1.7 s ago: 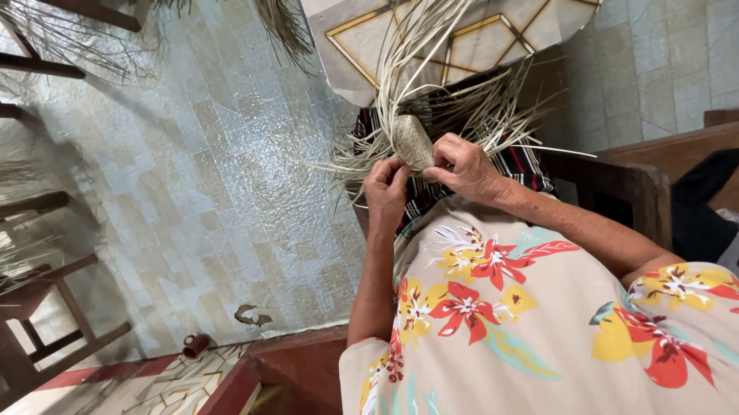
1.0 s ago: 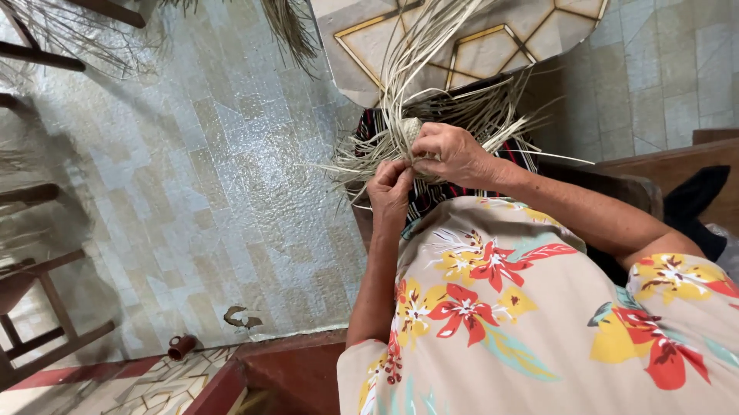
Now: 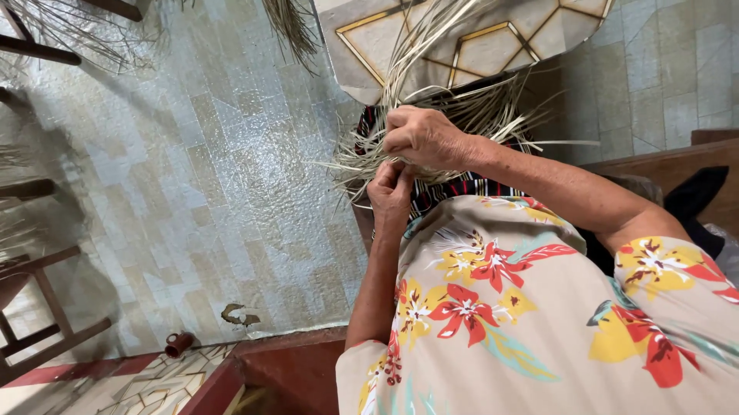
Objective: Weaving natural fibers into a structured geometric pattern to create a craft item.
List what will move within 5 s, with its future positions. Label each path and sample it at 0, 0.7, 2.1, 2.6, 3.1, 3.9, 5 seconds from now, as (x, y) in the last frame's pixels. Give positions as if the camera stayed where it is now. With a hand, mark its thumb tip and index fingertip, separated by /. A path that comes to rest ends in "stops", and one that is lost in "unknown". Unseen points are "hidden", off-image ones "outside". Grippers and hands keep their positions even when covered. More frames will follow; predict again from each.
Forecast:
left hand: (411, 163)/(414, 175) (405, 166)/(409, 177) (410, 158)/(405, 163) (409, 156)/(409, 166) (384, 174)/(385, 171) (410, 170)/(410, 173) (402, 162)/(406, 160)
right hand: (386, 151)/(393, 151) (412, 170)/(413, 169) (408, 159)/(401, 157) (402, 160)/(406, 158) (394, 170)/(383, 156) (422, 175)/(441, 166) (390, 160)/(392, 154)

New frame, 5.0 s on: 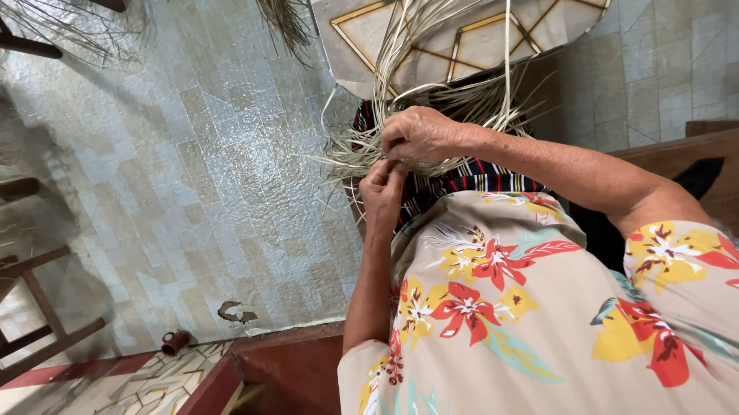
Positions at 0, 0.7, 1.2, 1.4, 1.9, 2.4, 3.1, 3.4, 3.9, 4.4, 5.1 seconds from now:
small woven straw craft with long loose strands: (403, 138) (411, 136) (414, 136) (412, 135) (408, 132) (405, 138) (404, 140) (419, 141) (423, 134) (421, 138) (407, 135)
left hand: (400, 160)/(404, 158) (406, 158)/(405, 154) (416, 161)/(413, 157) (418, 159)/(412, 157) (407, 160)/(411, 165) (403, 158)/(405, 163) (407, 156)/(409, 163) (414, 157)/(416, 161) (422, 157)/(420, 160) (361, 145)/(358, 150) (403, 154)/(394, 161)
right hand: (387, 157)/(390, 152) (421, 169)/(421, 149) (425, 165)/(431, 167) (424, 166)/(420, 171) (411, 164)/(386, 169) (399, 153)/(389, 156) (393, 154)/(400, 154) (438, 176)/(443, 170) (424, 180)/(426, 164) (454, 167)/(458, 167) (412, 171)/(418, 168)

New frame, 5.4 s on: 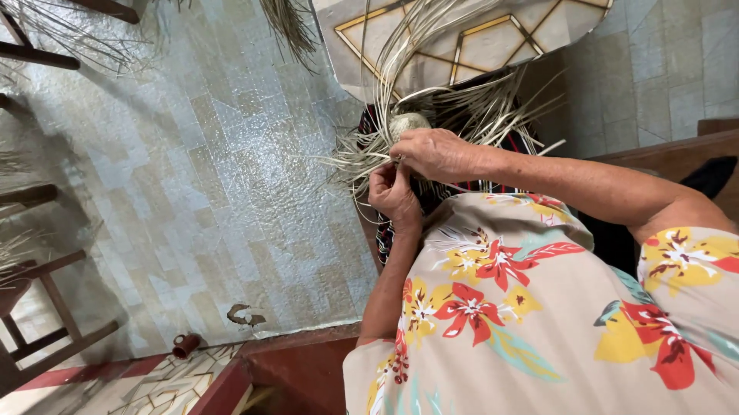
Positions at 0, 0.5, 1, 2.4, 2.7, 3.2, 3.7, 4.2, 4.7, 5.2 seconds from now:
left hand: (407, 160)/(395, 165) (403, 156)/(400, 162) (410, 185)/(410, 192) (408, 171)/(409, 168) (405, 167)/(407, 167) (404, 169)/(407, 168) (405, 167)/(408, 175) (405, 165)/(409, 173) (412, 168)/(414, 178) (414, 166)/(417, 179)
right hand: (402, 163)/(398, 158) (402, 161)/(402, 163) (400, 161)/(387, 158) (418, 166)/(404, 167) (402, 165)/(382, 159) (401, 163)/(406, 159) (406, 180)/(401, 167) (398, 164)/(396, 160) (423, 170)/(421, 171) (437, 170)/(441, 165)

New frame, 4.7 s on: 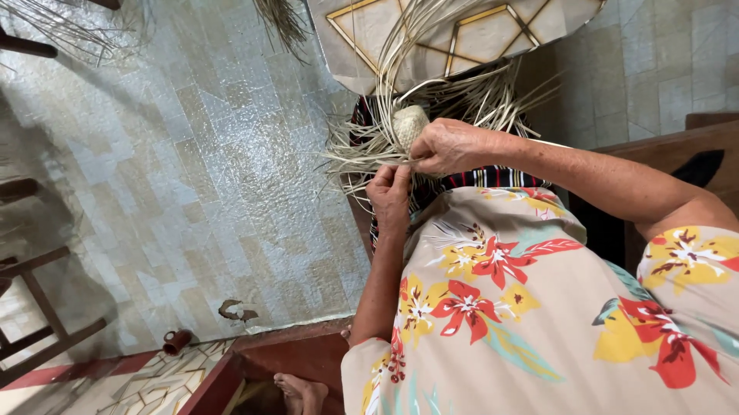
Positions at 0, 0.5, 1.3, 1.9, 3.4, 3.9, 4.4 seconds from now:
left hand: (406, 163)/(409, 173) (409, 162)/(411, 175) (406, 158)/(410, 167) (397, 155)/(404, 157) (398, 159)/(398, 160) (400, 156)/(391, 161) (396, 152)/(387, 158)
right hand: (417, 166)/(415, 166) (432, 165)/(436, 160) (406, 165)/(386, 174) (400, 153)/(399, 147) (431, 173)/(444, 170) (430, 172)/(441, 169) (394, 148)/(387, 146)

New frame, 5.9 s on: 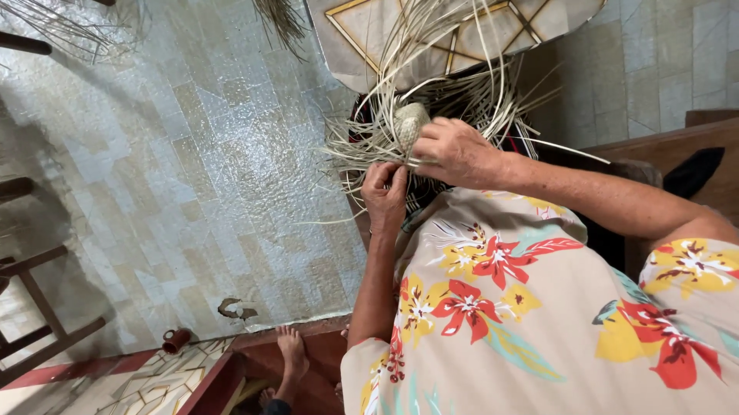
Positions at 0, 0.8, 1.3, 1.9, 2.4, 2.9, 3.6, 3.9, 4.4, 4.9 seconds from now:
left hand: (401, 162)/(404, 164) (396, 151)/(399, 153) (403, 155)/(407, 155) (406, 157)/(408, 154) (408, 154)/(411, 162) (402, 154)/(405, 161) (411, 154)/(413, 162) (419, 155)/(415, 167) (406, 153)/(413, 163) (405, 150)/(412, 154)
right hand: (412, 170)/(423, 155) (389, 155)/(391, 150) (405, 169)/(406, 164) (419, 161)/(427, 170) (406, 160)/(392, 167) (416, 164)/(409, 160) (427, 150)/(439, 162) (423, 155)/(415, 160) (401, 152)/(396, 148) (405, 149)/(402, 141)

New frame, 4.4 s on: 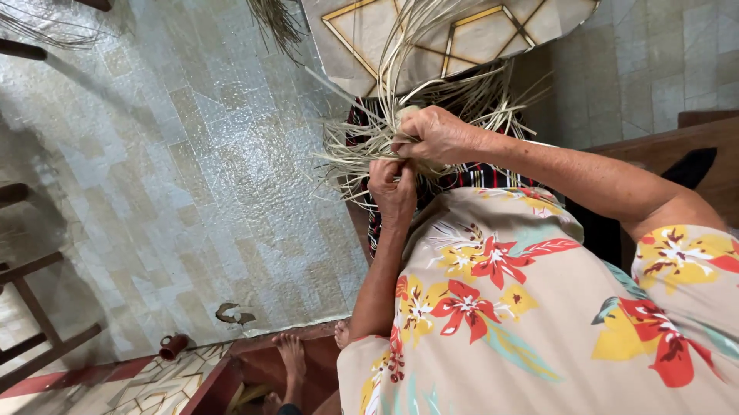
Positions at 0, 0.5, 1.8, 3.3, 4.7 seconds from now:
left hand: (403, 156)/(410, 166) (402, 153)/(409, 156) (392, 143)/(391, 149) (395, 157)/(384, 159) (398, 170)/(398, 169)
right hand: (398, 155)/(393, 151) (401, 152)/(398, 144) (456, 173)/(458, 166) (390, 158)/(387, 149) (415, 177)/(427, 172)

